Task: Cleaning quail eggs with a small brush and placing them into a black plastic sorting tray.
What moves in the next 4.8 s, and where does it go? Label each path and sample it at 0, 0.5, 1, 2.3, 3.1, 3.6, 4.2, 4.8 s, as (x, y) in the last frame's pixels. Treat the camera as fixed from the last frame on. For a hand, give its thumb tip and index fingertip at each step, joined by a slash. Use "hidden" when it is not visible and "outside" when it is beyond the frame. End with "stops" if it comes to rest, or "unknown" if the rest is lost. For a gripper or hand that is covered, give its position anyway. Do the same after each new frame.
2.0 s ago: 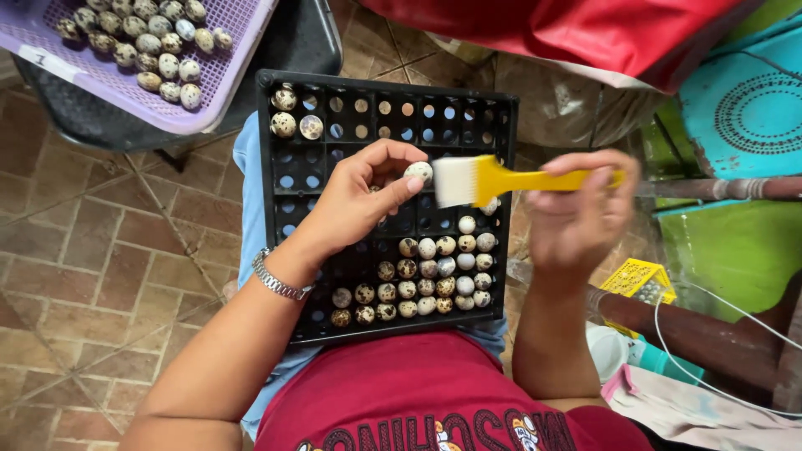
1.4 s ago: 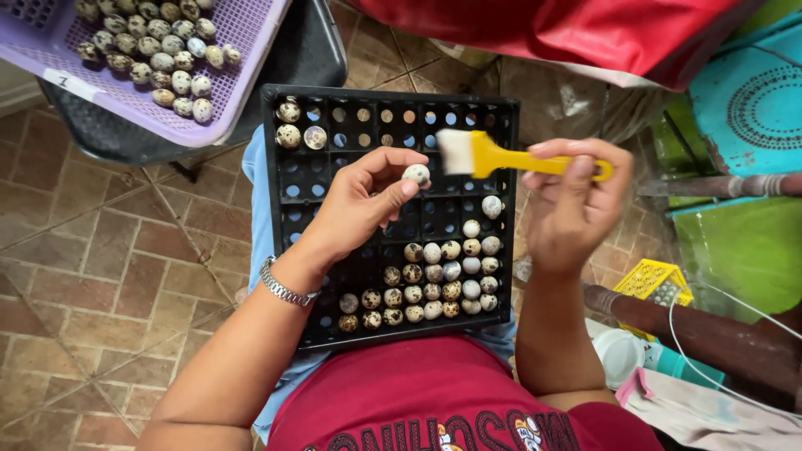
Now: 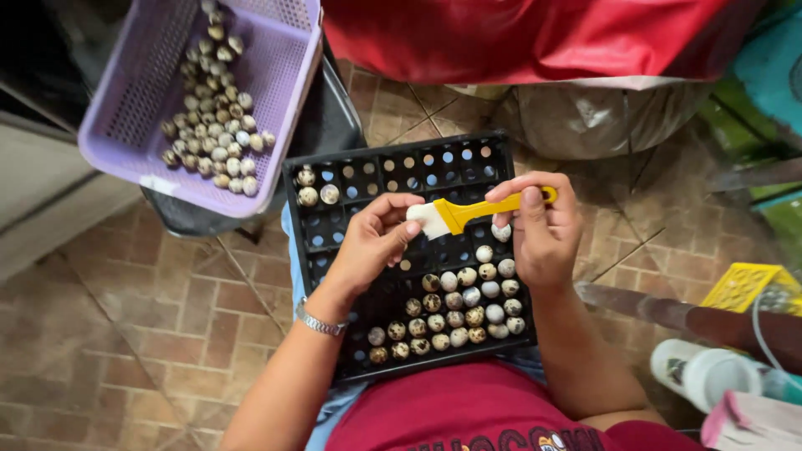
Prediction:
yellow brush with white bristles: (471, 212) (485, 202) (480, 218) (507, 202) (532, 166) (503, 192) (506, 199) (474, 227)
left hand: (420, 224)/(418, 203) (421, 236)/(411, 209) (424, 239)/(413, 210) (429, 237)/(428, 207) (413, 216)/(421, 192) (422, 229)/(421, 205) (423, 229)/(422, 206) (429, 242)/(423, 213)
right hand: (537, 187)/(521, 184) (553, 183)/(536, 179) (542, 194)/(525, 194) (572, 191)/(553, 186) (598, 163)/(584, 155) (568, 178)/(543, 180) (574, 189)/(548, 189) (513, 226)/(497, 228)

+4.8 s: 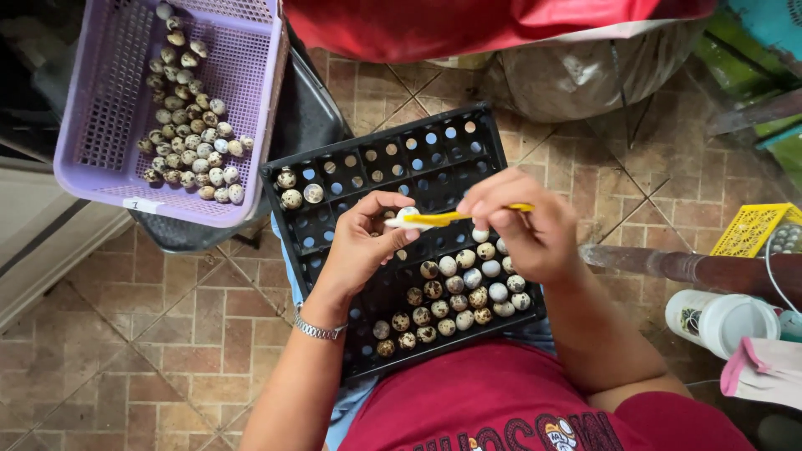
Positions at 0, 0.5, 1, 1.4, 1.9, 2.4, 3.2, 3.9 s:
yellow brush with white bristles: (451, 217) (503, 177) (453, 206) (492, 177) (482, 181) (473, 194) (458, 193) (477, 171)
left hand: (417, 233)/(408, 202) (405, 216)/(401, 191) (421, 231)/(412, 199) (411, 219)/(407, 191) (416, 227)/(412, 198) (420, 230)/(414, 201) (420, 230)/(414, 203) (404, 217)/(399, 192)
right hand: (490, 211)/(477, 214) (565, 153)/(545, 157) (504, 187)/(490, 193) (560, 146)/(540, 152) (546, 155)/(529, 157) (510, 178)/(500, 183) (493, 181)/(484, 186) (558, 135)/(537, 131)

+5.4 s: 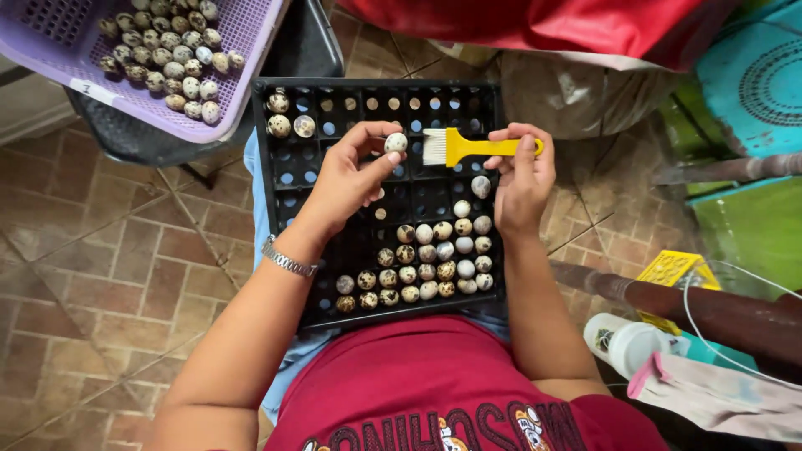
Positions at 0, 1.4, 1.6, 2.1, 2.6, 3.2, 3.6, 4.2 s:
yellow brush with white bristles: (474, 148) (474, 161) (473, 162) (473, 161) (473, 157) (464, 149) (457, 145) (453, 143)
whitish speckled quail egg: (396, 144) (322, 120) (325, 121) (328, 120) (333, 110) (318, 117) stops
brown-blotched quail egg: hidden hidden hidden hidden hidden (327, 192) (320, 200) (357, 195)
left hand: (395, 155)/(396, 130) (317, 138)/(322, 110) (315, 131)/(325, 116) (315, 130)/(328, 109) (327, 126)/(328, 99) (352, 172)/(354, 143) (347, 176)/(346, 150) (360, 215)/(388, 174)
right hand: (535, 137)/(517, 127) (531, 152)/(512, 142) (530, 152)/(509, 143) (524, 155)/(511, 146) (523, 151)/(511, 142) (515, 135)/(497, 130) (507, 127)/(490, 124) (509, 123)/(493, 119)

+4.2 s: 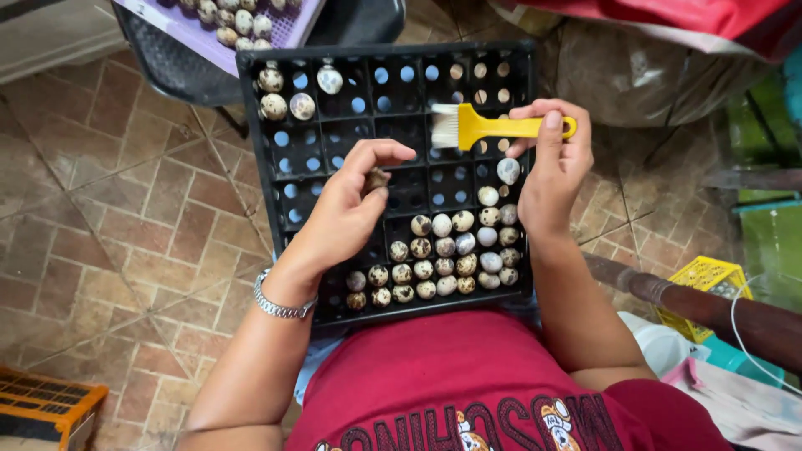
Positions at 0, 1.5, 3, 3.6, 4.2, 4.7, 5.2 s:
yellow brush with white bristles: (491, 128) (450, 165) (485, 150) (487, 144) (488, 133) (454, 152) (441, 159)
brown-blotched quail egg: (376, 179) (384, 185) hidden (269, 144) stops
cream quail egg with dark spots: (421, 225) (421, 225) (421, 225) (418, 226) (414, 227) (384, 178) (375, 171)
left hand: (378, 201)/(413, 158) (396, 202)/(385, 152) (294, 134)/(291, 129) (430, 232)/(428, 225) (408, 235)/(412, 228) (382, 183)/(386, 156) (376, 176)/(379, 153)
right hand: (561, 111)/(541, 104) (517, 124)/(494, 133) (570, 127)/(543, 127) (568, 118)/(539, 119) (575, 102)/(548, 99) (536, 116)/(513, 116) (524, 127)/(502, 129)

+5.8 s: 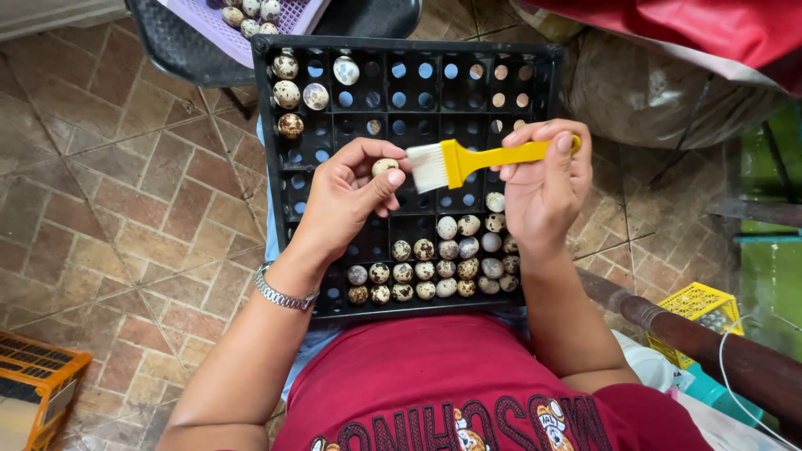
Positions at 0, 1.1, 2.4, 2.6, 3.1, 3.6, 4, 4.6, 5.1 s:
yellow brush with white bristles: (479, 159) (494, 147) stops
cream quail egg with dark spots: (385, 169) (400, 163) (394, 158) stops
right hand: (573, 136)/(547, 135) (585, 129)/(560, 126) (585, 119)/(562, 113) stops

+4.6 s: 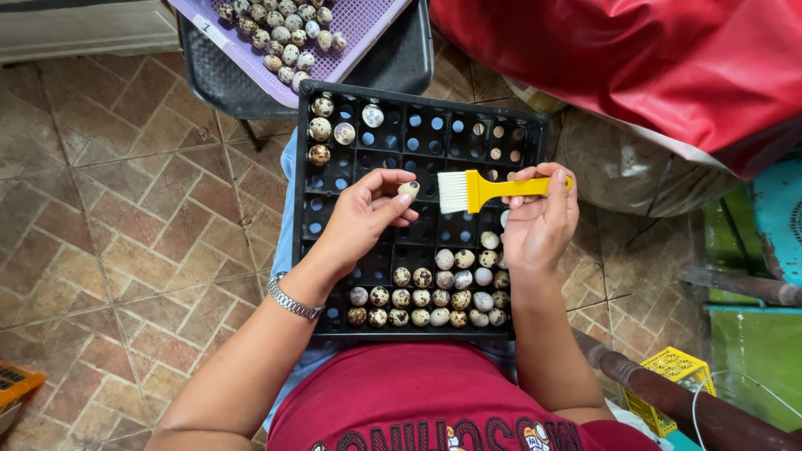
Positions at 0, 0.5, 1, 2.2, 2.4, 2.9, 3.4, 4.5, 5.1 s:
left hand: (408, 197)/(413, 178) (407, 198)/(412, 177) (407, 197)/(412, 178) (408, 197)/(413, 178) (407, 197)/(412, 178) (407, 197)/(412, 178) (406, 197)/(411, 176) (373, 152)/(375, 134) (372, 150)/(370, 134)

